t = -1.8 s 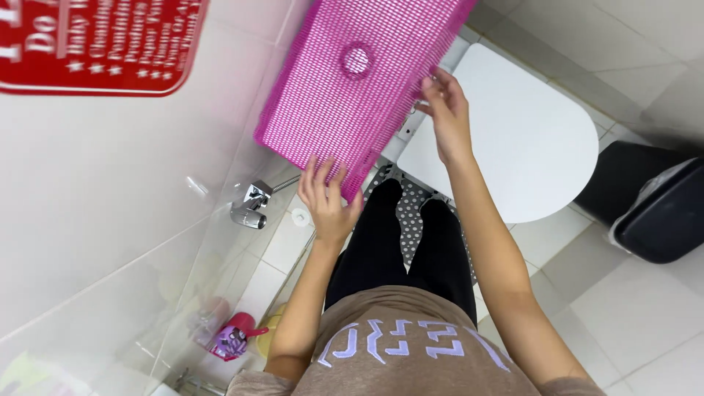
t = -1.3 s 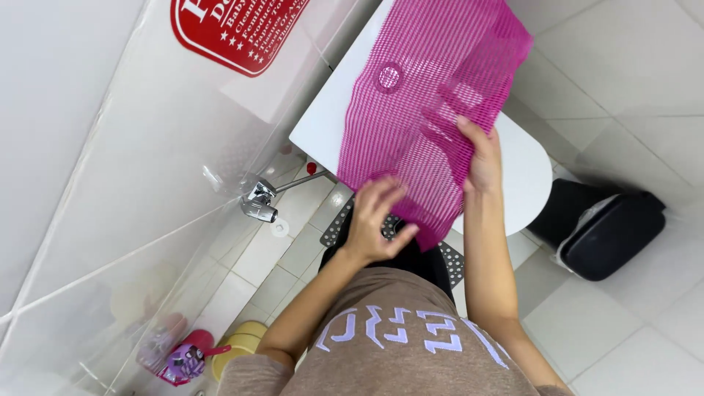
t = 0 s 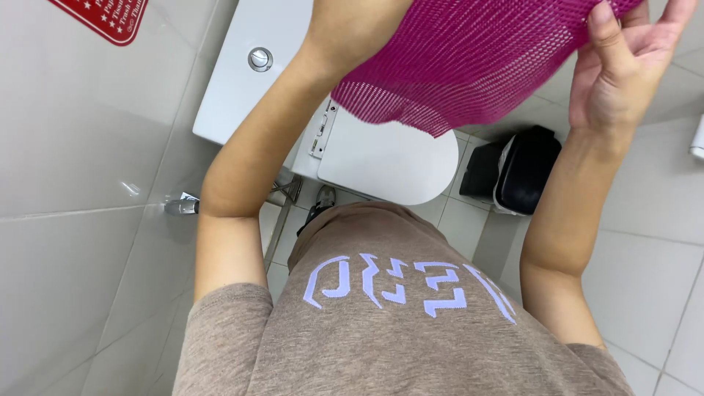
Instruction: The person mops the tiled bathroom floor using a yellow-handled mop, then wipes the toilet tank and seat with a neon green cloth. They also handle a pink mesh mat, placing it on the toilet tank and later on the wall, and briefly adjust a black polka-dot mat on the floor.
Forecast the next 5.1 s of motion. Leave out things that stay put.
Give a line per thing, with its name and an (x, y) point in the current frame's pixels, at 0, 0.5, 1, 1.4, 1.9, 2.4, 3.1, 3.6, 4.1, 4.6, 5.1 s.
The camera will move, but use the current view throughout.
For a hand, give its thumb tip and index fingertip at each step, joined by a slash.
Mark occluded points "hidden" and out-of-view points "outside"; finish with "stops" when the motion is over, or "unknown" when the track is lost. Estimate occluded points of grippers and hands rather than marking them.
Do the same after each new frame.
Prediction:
pink mesh mat: (456, 61) (455, 14) (526, 25) (460, 149) (439, 107) (415, 129) (390, 138) stops
right hand: (618, 2)/outside outside (599, 17)/(601, 11) (457, 99)/(458, 98) (430, 53)/(433, 47) (430, 78)/(432, 75) (384, 213)/(373, 205) (328, 273)/(316, 266) outside outside outside

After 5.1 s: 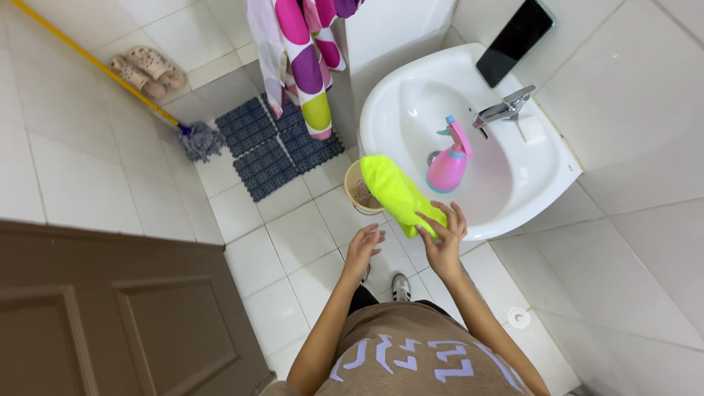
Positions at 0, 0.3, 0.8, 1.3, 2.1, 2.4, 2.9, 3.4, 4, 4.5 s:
neon green cloth: (399, 196) (391, 225) (424, 252) outside outside outside outside outside outside outside
left hand: (375, 234)/(378, 226) (369, 209)/(378, 198) (404, 253)/(419, 237) outside outside outside outside outside outside outside
right hand: (417, 229)/(418, 215) (364, 269)/(361, 252) (412, 267)/(448, 253) outside outside outside outside outside outside outside

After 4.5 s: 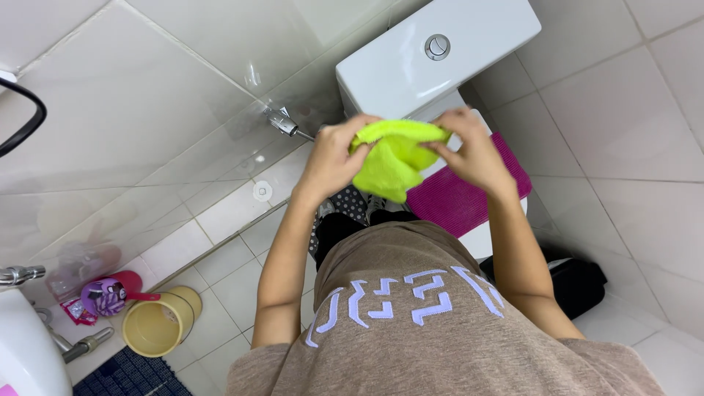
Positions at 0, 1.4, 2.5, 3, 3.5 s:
neon green cloth: (396, 154) (508, 20) (485, 39) (420, 72) hidden
left hand: (371, 143)/(385, 123) (323, 180)/(311, 165) (338, 201)/(330, 184) (396, 118)/(366, 43) (395, 66)/(388, 35)
right hand: (426, 150)/(427, 135) outside/(514, 0) (473, 9)/outside (395, 76)/(401, 47) unknown

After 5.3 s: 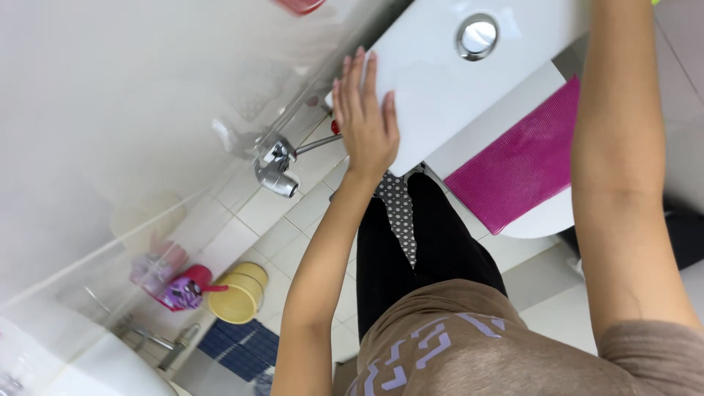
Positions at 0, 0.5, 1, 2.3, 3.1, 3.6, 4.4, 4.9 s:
neon green cloth: hidden (422, 29) (366, 89) (357, 57) (354, 80) (382, 88) (375, 95) (397, 82)
left hand: (390, 90)/(371, 55) (369, 220)/(353, 208) (331, 240)/(317, 230) (397, 312)/(397, 311) (392, 321)/(403, 315) (435, 343)/(446, 338) (422, 328)/(429, 323) (420, 329)/(426, 322)

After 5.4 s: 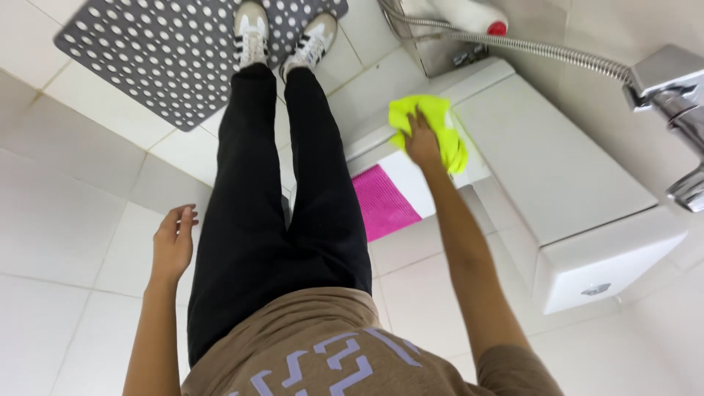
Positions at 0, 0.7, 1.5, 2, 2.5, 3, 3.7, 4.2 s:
pink mesh mat: (382, 205) (382, 205) (382, 205) (382, 205) (382, 205) (382, 205) (357, 225) (354, 218)
neon green cloth: (430, 132) (432, 134) (408, 246) (411, 189) (418, 202) (442, 226) (474, 273) (454, 236)
left hand: (189, 209)/(194, 205) (192, 197)/(197, 193) (474, 242)/(494, 230) (566, 320)/(601, 332) (569, 286)/(606, 288) (447, 287)/(487, 302) (461, 276)/(484, 267) (473, 308)/(505, 305)
right hand: (407, 132)/(414, 112) (422, 132)/(435, 108) (423, 251)/(426, 246) (388, 181)/(415, 171) (409, 196)/(437, 189) (434, 239)/(436, 220) (378, 205)/(387, 211) (450, 243)/(447, 236)

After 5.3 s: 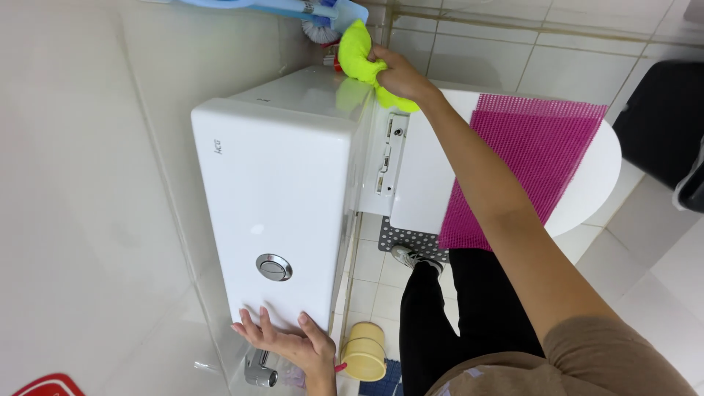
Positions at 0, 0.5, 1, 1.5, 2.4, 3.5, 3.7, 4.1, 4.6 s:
pink mesh mat: (524, 165) (524, 165) (524, 165) (524, 165) (524, 165) (500, 162) (497, 185) outside outside
neon green cloth: (368, 64) (255, 69) (264, 86) (275, 215) (321, 301) (418, 203) stops
left hand: (300, 314)/(260, 309) (296, 316)/(258, 310) (297, 316)/(260, 311) (293, 333)/(242, 341) (293, 356)/(247, 347) (289, 351)/(252, 341) (324, 359)/(285, 367) outside outside
right hand: (383, 78)/(370, 61) (284, 71)/(268, 69) (275, 99)/(287, 111) (286, 260)/(250, 247) (333, 328)/(332, 314) (511, 230)/(515, 230) (501, 246)/(503, 247) (540, 388)/(533, 372) outside

